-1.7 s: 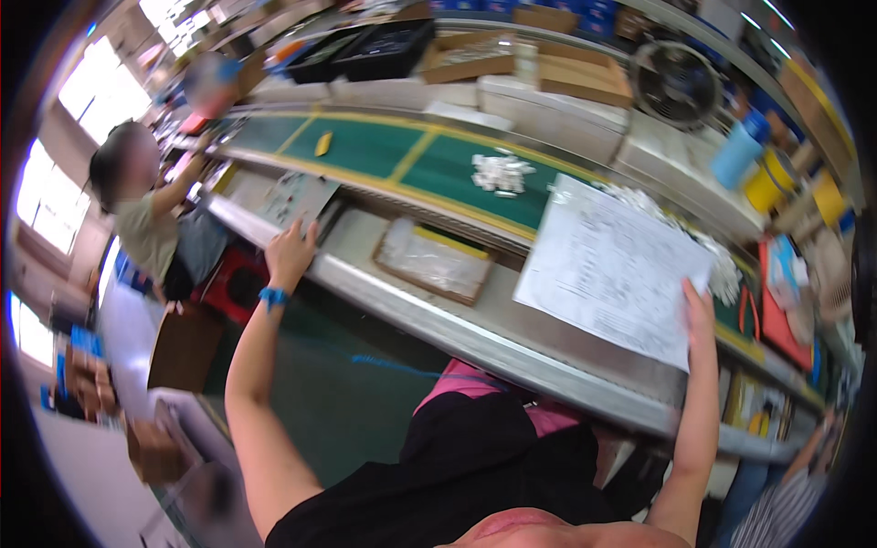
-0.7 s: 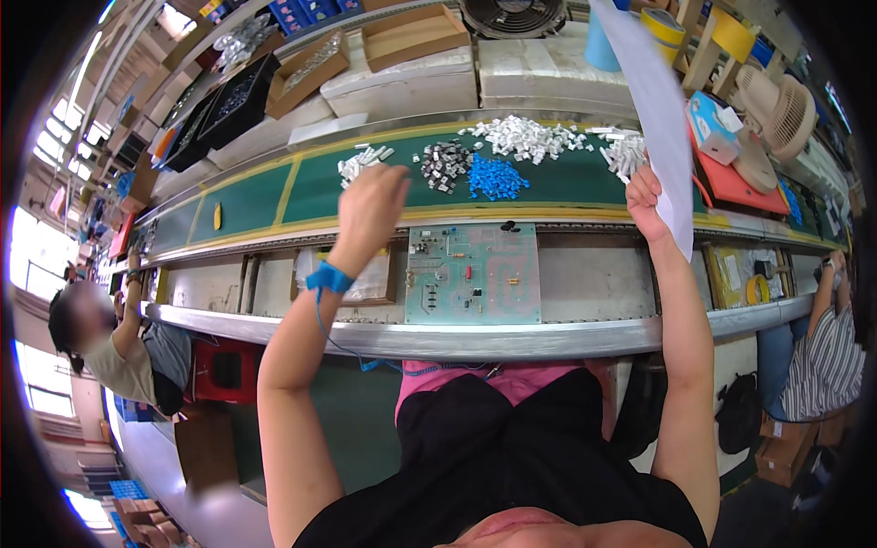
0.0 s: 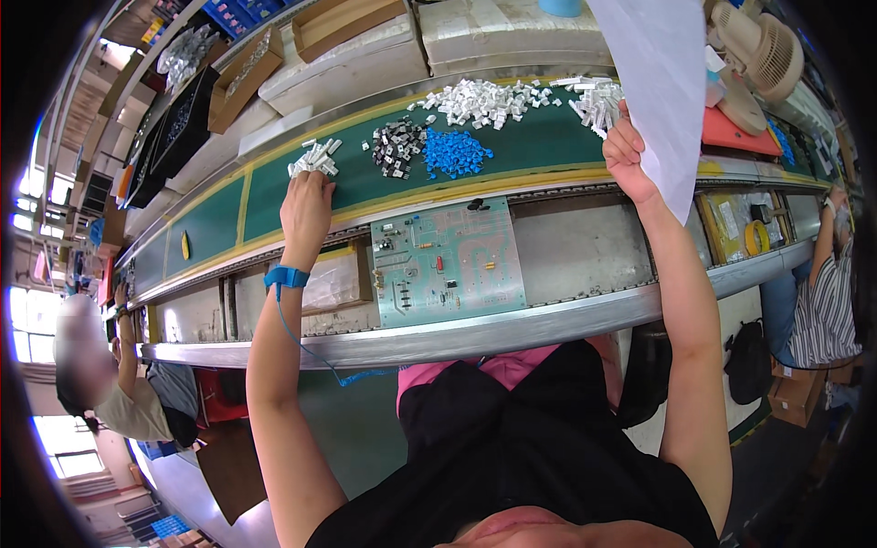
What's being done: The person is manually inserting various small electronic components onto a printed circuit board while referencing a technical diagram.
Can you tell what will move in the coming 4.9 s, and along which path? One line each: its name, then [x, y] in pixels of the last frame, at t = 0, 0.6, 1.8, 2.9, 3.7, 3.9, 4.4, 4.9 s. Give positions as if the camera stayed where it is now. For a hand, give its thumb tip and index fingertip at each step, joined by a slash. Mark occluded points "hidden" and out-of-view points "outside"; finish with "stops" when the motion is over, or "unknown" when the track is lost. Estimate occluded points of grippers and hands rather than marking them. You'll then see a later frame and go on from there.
paper technical diagram: [660, 82] [641, 97] [646, 113] [621, 99] [516, 85] [529, 79] [556, 80] [637, 93]
green printed circuit board: [447, 262] [447, 262] [447, 262] [447, 262] [475, 256] stops
left hand: [329, 186]/[324, 184] [361, 193]/[363, 191] [484, 310]/[482, 305] [477, 320]/[480, 313] [481, 282]/[495, 263] [407, 202]/[414, 187] [403, 174]/[398, 169] [407, 175]/[400, 171]
right hand: [639, 115]/[621, 102] [636, 102]/[626, 110] [641, 100]/[630, 110] [635, 100]/[611, 95] [630, 101]/[589, 90] [631, 99]/[592, 92] [632, 99]/[594, 89] [642, 114]/[620, 104]

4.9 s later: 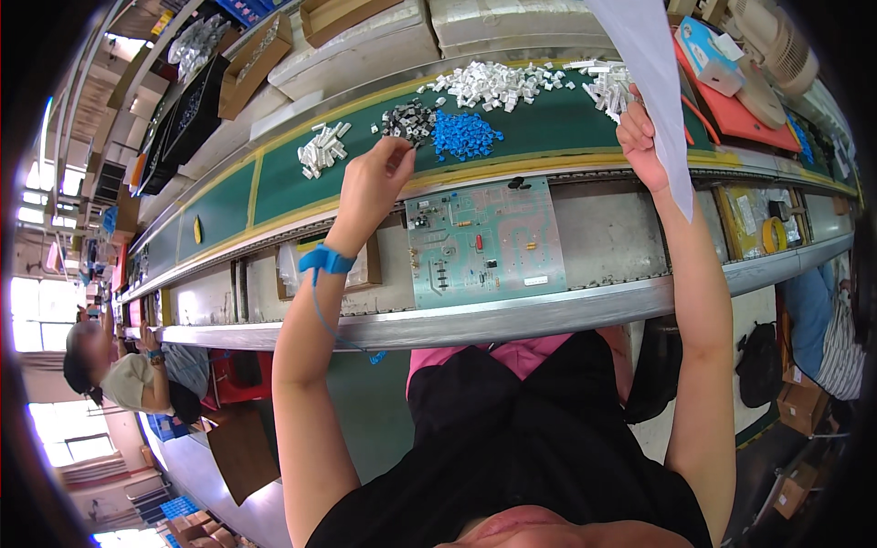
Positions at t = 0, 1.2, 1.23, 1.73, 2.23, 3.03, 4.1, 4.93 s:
paper technical diagram: [650, 75] [527, 66] [528, 66] [632, 76] [618, 72] [690, 89] [711, 100] [711, 103]
small black and silver component: [408, 144] [428, 219] [429, 219] [431, 220] stops
small black and silver component: hidden hidden hidden hidden hidden [395, 151] [434, 207] [436, 208]
left hand: [413, 158]/[407, 155] [424, 231]/[423, 221] [423, 230]/[422, 222] [423, 228]/[422, 220] [428, 228]/[428, 218] [398, 159]/[394, 152] [431, 212]/[433, 203] [429, 213]/[432, 207]
right hand: [655, 97]/[631, 87] [638, 85]/[599, 76] [638, 85]/[599, 76] [642, 79]/[622, 80] [640, 78]/[622, 80] [657, 99]/[624, 84] stops

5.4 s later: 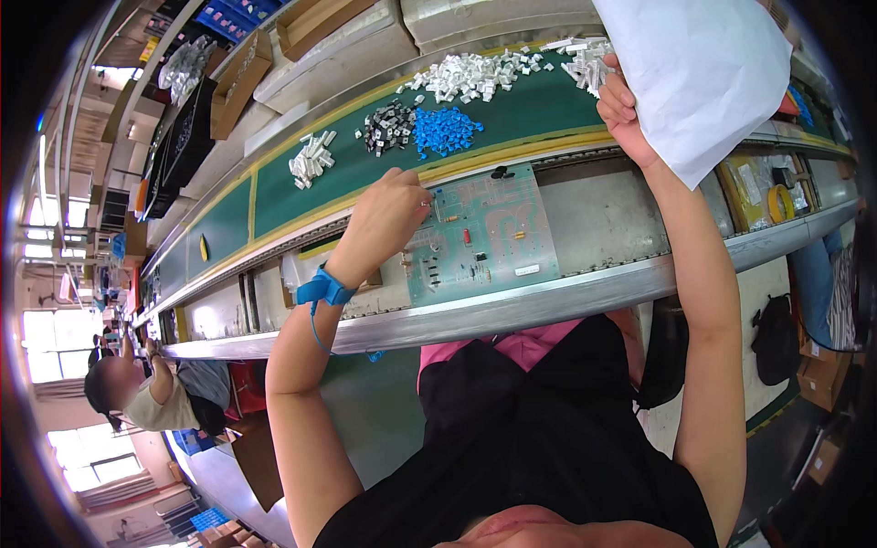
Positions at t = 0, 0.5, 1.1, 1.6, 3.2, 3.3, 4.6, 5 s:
blue disc capacitor: hidden hidden hidden [419, 227] [433, 259] stops
blue disc capacitor: hidden hidden hidden hidden hidden hidden [414, 147] [423, 201]
left hand: [425, 210]/[426, 203] [436, 188]/[433, 180] [416, 163]/[416, 156] [414, 234]/[412, 224] [429, 263]/[430, 254] [429, 261]/[430, 252] [410, 149]/[408, 147] [411, 207]/[418, 200]

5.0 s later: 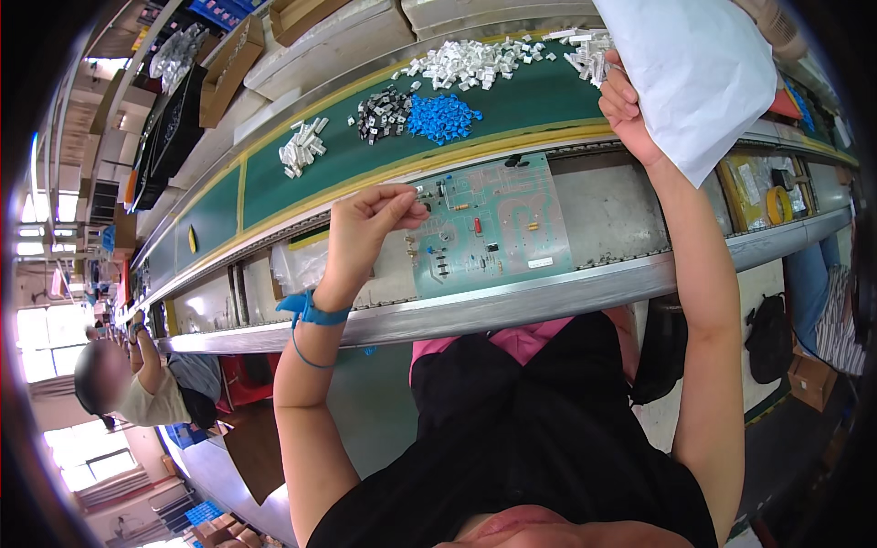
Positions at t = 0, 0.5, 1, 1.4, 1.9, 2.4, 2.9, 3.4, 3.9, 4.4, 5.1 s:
paper technical diagram: [689, 71] [686, 75] [680, 78] [674, 78] [674, 75] [671, 81] [676, 87] [676, 97] [684, 106] [677, 102] [674, 87]
blue disc capacitor: [418, 190] [424, 263] [429, 264] [439, 270] stops
blue disc capacitor: hidden hidden hidden hidden hidden hidden [451, 202] [456, 244] [463, 246] [460, 247] [455, 250]
left hand: [406, 197]/[412, 190] [422, 271]/[423, 255] [427, 273]/[428, 260] [423, 265]/[420, 250] [415, 139]/[414, 132] [398, 139]/[402, 129] [436, 214]/[436, 201] [439, 258]/[444, 248] [442, 256]/[446, 247] [442, 242]/[442, 231] [423, 139]/[425, 129]
right hand: [641, 61]/[606, 57] [640, 61]/[604, 58] [641, 62]/[604, 57] [642, 60]/[603, 54] [645, 61]/[605, 57] [642, 61]/[604, 57] [641, 61]/[601, 57] [641, 60]/[600, 57] [672, 71]/[633, 73] [665, 56]/[613, 59] [642, 62]/[602, 54]

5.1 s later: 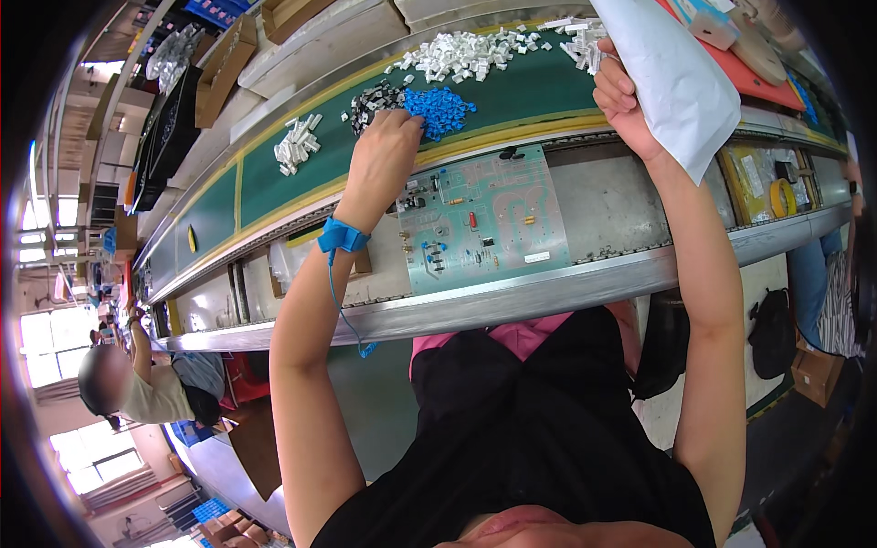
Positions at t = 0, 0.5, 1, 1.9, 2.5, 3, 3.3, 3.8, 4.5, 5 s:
paper technical diagram: [673, 77] [673, 82] [677, 94] [677, 95] [674, 96] [726, 94] [785, 131] [814, 174] [814, 199] [806, 205]
blue disc capacitor: hidden [411, 124] [436, 256] [441, 266] [442, 266] [462, 261] stops
left hand: [417, 134]/[419, 123] [409, 135]/[406, 126] [431, 257]/[433, 245] [438, 271]/[438, 259] [439, 271]/[436, 259] [459, 268]/[456, 257] [450, 287]/[450, 280] outside outside outside
right hand: [638, 51]/[597, 44] [638, 50]/[597, 44] [682, 66]/[645, 68] [677, 59]/[636, 48] [676, 57]/[638, 42] [716, 49]/[687, 28] [787, 90]/[776, 74] [801, 129]/[796, 124] [785, 159]/[772, 146] [762, 149]/[755, 142]

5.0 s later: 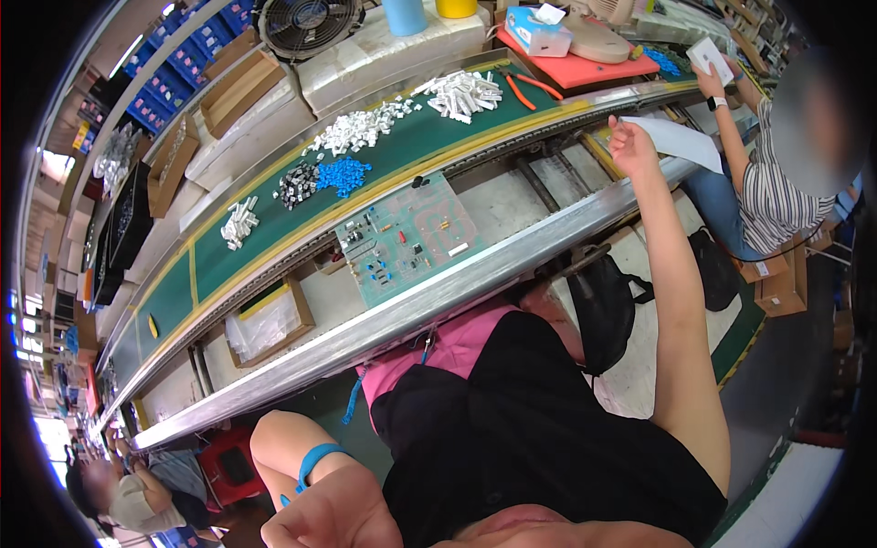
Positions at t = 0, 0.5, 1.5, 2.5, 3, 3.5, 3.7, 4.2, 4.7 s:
long white connector: hidden [475, 118] [441, 178] [440, 194] stops
small white connector: hidden hidden hidden [406, 161] [419, 197] [423, 200] stops
long white connector: hidden hidden hidden hidden hidden [451, 106] [452, 108] [439, 179] [444, 204]
left hand: outside [428, 456]/[417, 478] [385, 146]/[381, 143] [408, 165]/[401, 161] [421, 204]/[416, 198] [426, 209]/[422, 202] [426, 208]/[422, 201] [410, 179]/[405, 175] [377, 146]/[375, 147]
right hand: [625, 121]/[618, 119] [483, 120]/[482, 118] [451, 169]/[451, 162] [450, 193]/[455, 189] [461, 119]/[455, 103] [465, 114]/[453, 104] [460, 114]/[448, 105] [449, 180]/[442, 171] [451, 204]/[456, 199]

